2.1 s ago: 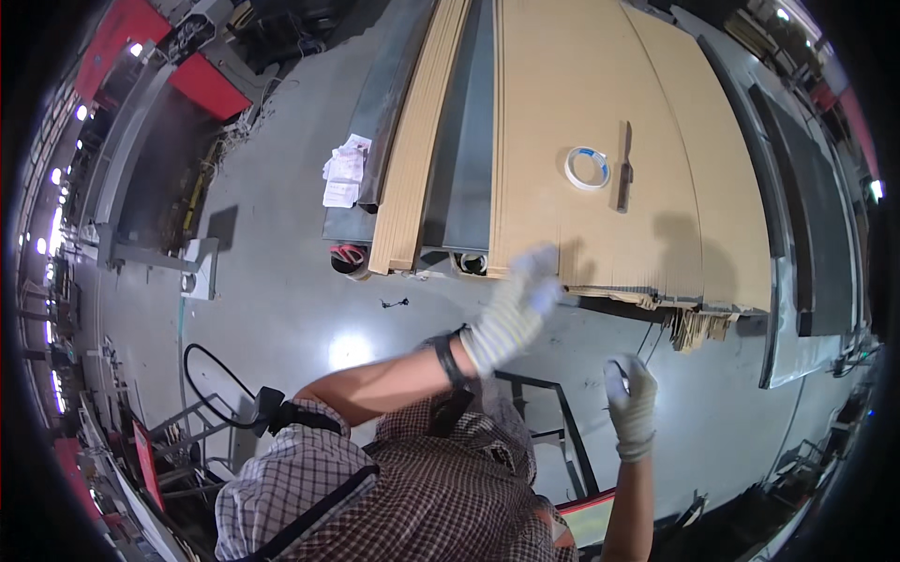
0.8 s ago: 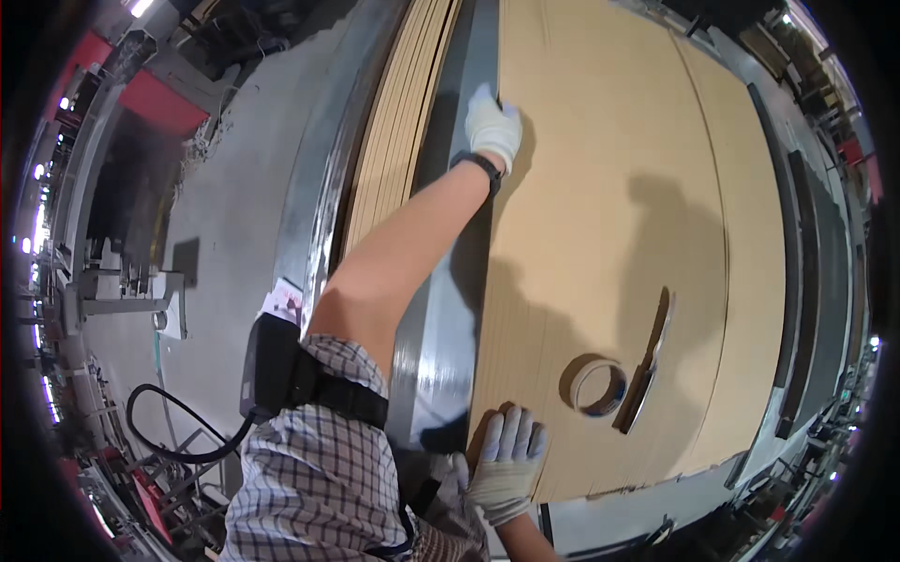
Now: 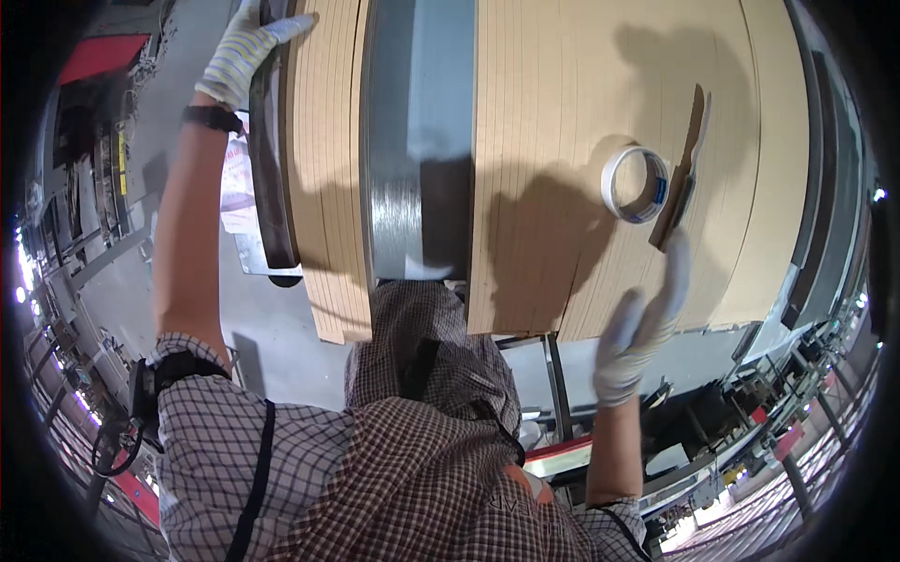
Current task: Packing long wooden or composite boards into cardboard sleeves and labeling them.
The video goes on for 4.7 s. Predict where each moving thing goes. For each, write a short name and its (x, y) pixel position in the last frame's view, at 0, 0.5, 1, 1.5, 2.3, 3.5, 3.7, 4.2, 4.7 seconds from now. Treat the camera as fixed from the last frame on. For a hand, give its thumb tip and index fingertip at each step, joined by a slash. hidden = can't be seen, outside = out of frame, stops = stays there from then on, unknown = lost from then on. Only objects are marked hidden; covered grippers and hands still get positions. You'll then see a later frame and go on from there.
white and blue tape roll: (634, 184) (634, 184) (634, 184) (634, 184) (310, 4) (340, 29) (340, 29) (340, 29) hidden
long knife with dark handle: (689, 176) (689, 176) (689, 176) (737, 253) (522, 393) (293, 62) hidden hidden hidden
dark steel bar: (273, 70) (282, 74) (340, 73) outside stops
narrow stack of cardboard sleeves: (326, 84) (346, 101) (412, 108) outside stops
left hand: (306, 18)/outside (329, 4)/outside outside (536, 97)/(562, 16) (312, 23)/outside (141, 138)/(142, 121) (153, 54)/(155, 36) (147, 54)/(146, 57) unknown
right hand: (637, 287)/(678, 241) (691, 285)/(705, 259) (686, 216)/(709, 202) (713, 245)/(728, 232) (518, 394)/(553, 385) (311, 64)/(325, 29) (293, 7)/outside outside unknown

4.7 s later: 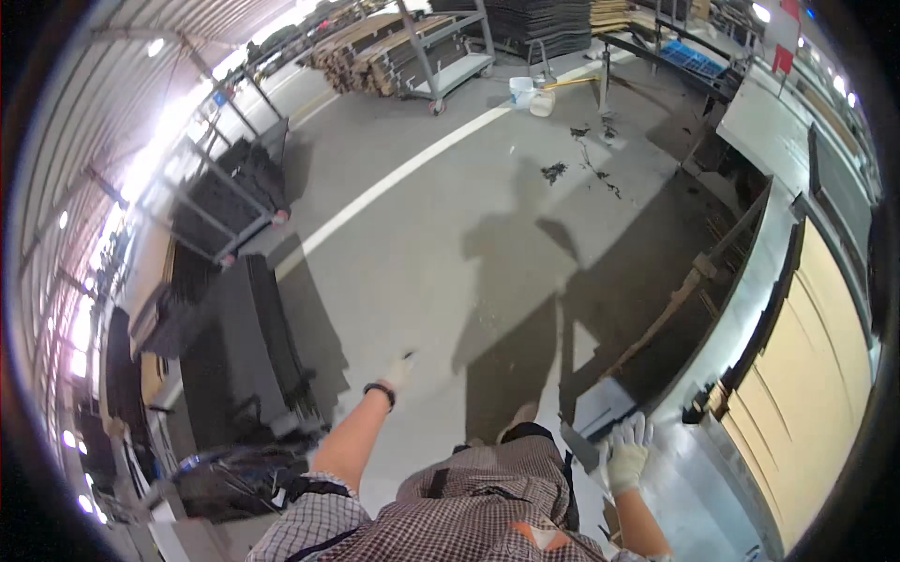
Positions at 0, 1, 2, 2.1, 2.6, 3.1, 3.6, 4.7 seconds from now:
long gray metal bar: hidden hidden (652, 315) (647, 292) (646, 253) (706, 217) (764, 253) (761, 281)
left hand: (415, 365)/(412, 359) (578, 270)/(569, 280) (648, 274)/(642, 275) (652, 262)/(647, 272) (660, 196)/(652, 207) (725, 166)/(720, 185) (790, 195)/(787, 183) (793, 208)/(793, 204)
right hand: (603, 445)/(615, 427) (633, 346)/(635, 357) (652, 331)/(668, 334) (644, 325)/(657, 327) (638, 299)/(633, 310) (670, 285)/(670, 309) (704, 327)/(716, 343) (684, 419)/(673, 440)

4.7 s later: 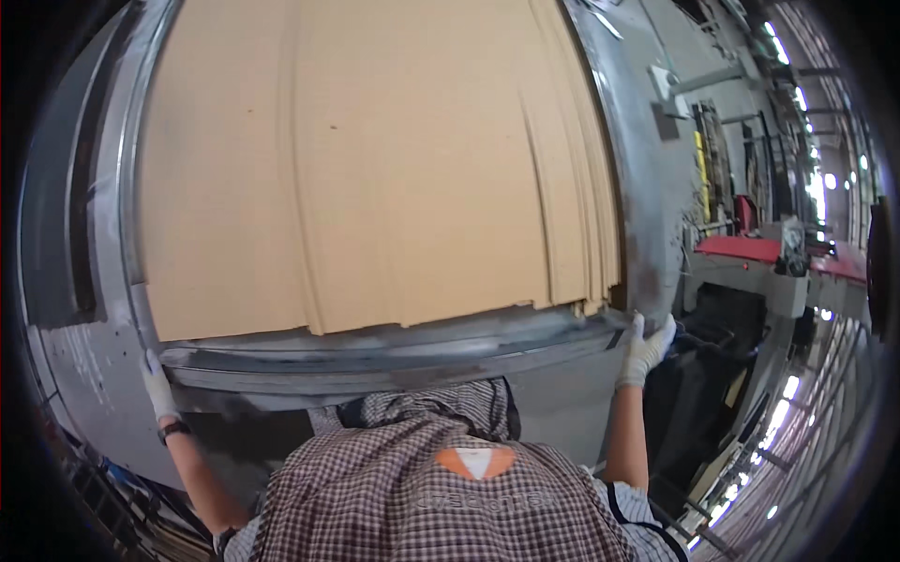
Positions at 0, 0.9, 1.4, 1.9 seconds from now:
long gray metal bar: (401, 370) (435, 349) (431, 301) (418, 260)
narrow stack of cardboard sleeves: (570, 126) (591, 136) (579, 112) (574, 97)
wide stack of cardboard sleeves: (352, 126) (392, 124) (376, 98) (371, 83)
left hand: (147, 345)/(139, 342) (123, 350)/(132, 338) (120, 330)/(135, 318) (99, 311)/(115, 302)
right hand: (633, 315)/(653, 310) (670, 277)/(655, 276) (670, 244)/(655, 242) (655, 213)/(643, 215)

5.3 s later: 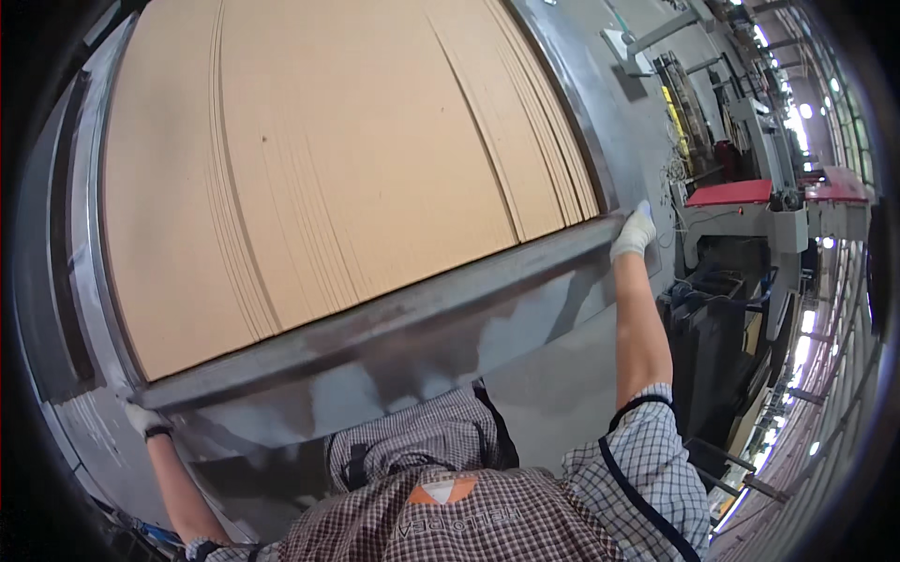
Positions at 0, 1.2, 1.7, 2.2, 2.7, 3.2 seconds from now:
long gray metal bar: (391, 312) (399, 285) (397, 284) (414, 250) (443, 252) (537, 371)
narrow stack of cardboard sleeves: (509, 84) (533, 43) (533, 43) (523, 48) outside outside
wide stack of cardboard sleeves: (302, 126) (329, 81) (329, 81) (321, 83) outside outside
left hand: (121, 399)/(131, 387) (111, 355)/(124, 343) (111, 360)/(124, 348) (111, 356)/(119, 344) (134, 366)/(118, 373) (283, 407)/(291, 389)
right hand: (642, 205)/(632, 214) (528, 163)/(543, 162) (544, 151)/(561, 148) (651, 160)/(634, 175) (642, 184)/(627, 203) (680, 303)/(667, 317)

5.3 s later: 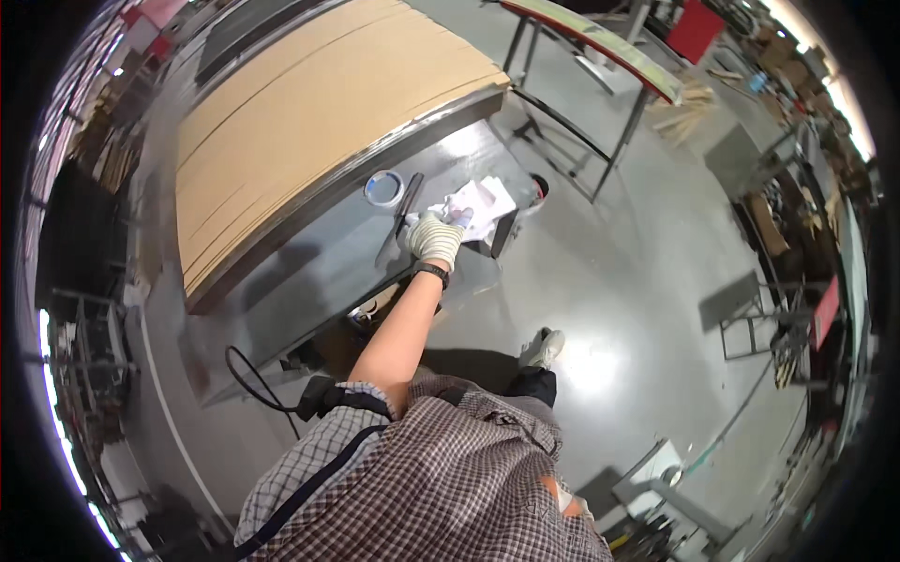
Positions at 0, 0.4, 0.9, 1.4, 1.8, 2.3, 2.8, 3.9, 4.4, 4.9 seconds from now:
bunch of red-printed paper labels: (478, 208) (475, 197) (443, 160) (505, 56) (505, 66) (503, 100) (502, 66) (507, 61) (487, 71) (484, 75)
red-printed paper label: hidden hidden hidden hidden hidden hidden hidden (464, 53) (437, 67) (437, 67)
red-printed paper label: hidden hidden hidden hidden hidden hidden hidden hidden (488, 53) (425, 51)
left hand: (462, 223)/(431, 222) (457, 210)/(437, 211) (433, 172)/(422, 174) (521, 57)/(507, 66) (521, 57)/(512, 66) (510, 91)/(505, 96) (511, 68)/(504, 78) (514, 56)/(500, 60) (493, 55)/(484, 67) (483, 63)/(479, 71)
right hand: (558, 491)/(558, 493) (689, 269)/(687, 271) (570, 110)/(560, 107) (512, 50)/(511, 57) (502, 54)/(501, 59) (446, 79)/(434, 84) (476, 55)/(469, 60) (466, 51)/(453, 59) (472, 51)/(463, 55) (415, 49)/(403, 54)

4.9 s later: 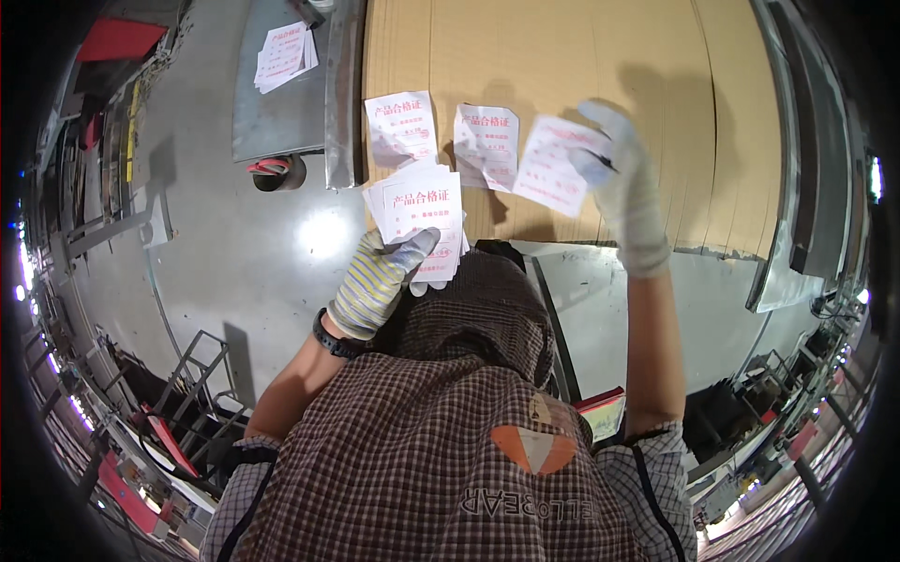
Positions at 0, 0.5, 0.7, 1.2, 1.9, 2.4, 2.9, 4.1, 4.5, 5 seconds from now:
bunch of red-printed paper labels: (419, 221) (510, 209) (528, 205) (563, 195) (640, 205) (669, 210) (694, 200) (740, 228) (741, 215) (684, 190)
red-printed paper label: (560, 164) (548, 143) stops
red-printed paper label: hidden (547, 246) (602, 206) (614, 160) stops
red-printed paper label: hidden hidden hidden hidden hidden (718, 212) (730, 188) stops
red-printed paper label: hidden hidden hidden hidden hidden hidden (700, 228) (746, 189) stops
left hand: (434, 235)/(440, 224) (528, 254)/(522, 229) (535, 225)/(540, 229) (582, 218)/(578, 209) (651, 229)/(647, 225) (679, 226)/(672, 227) (705, 243)/(697, 232) (745, 238)/(736, 229) (750, 234)/(738, 224) (680, 193)/(669, 170)
right hand: (576, 149)/(579, 119) (551, 247)/(562, 232) (627, 200)/(629, 177) (650, 157)/(657, 112) (710, 181)/(717, 163) (727, 209)/(734, 195) (722, 231)/(727, 218) (762, 220)/(774, 199) (756, 241)/(757, 233) (770, 202)/(781, 192)

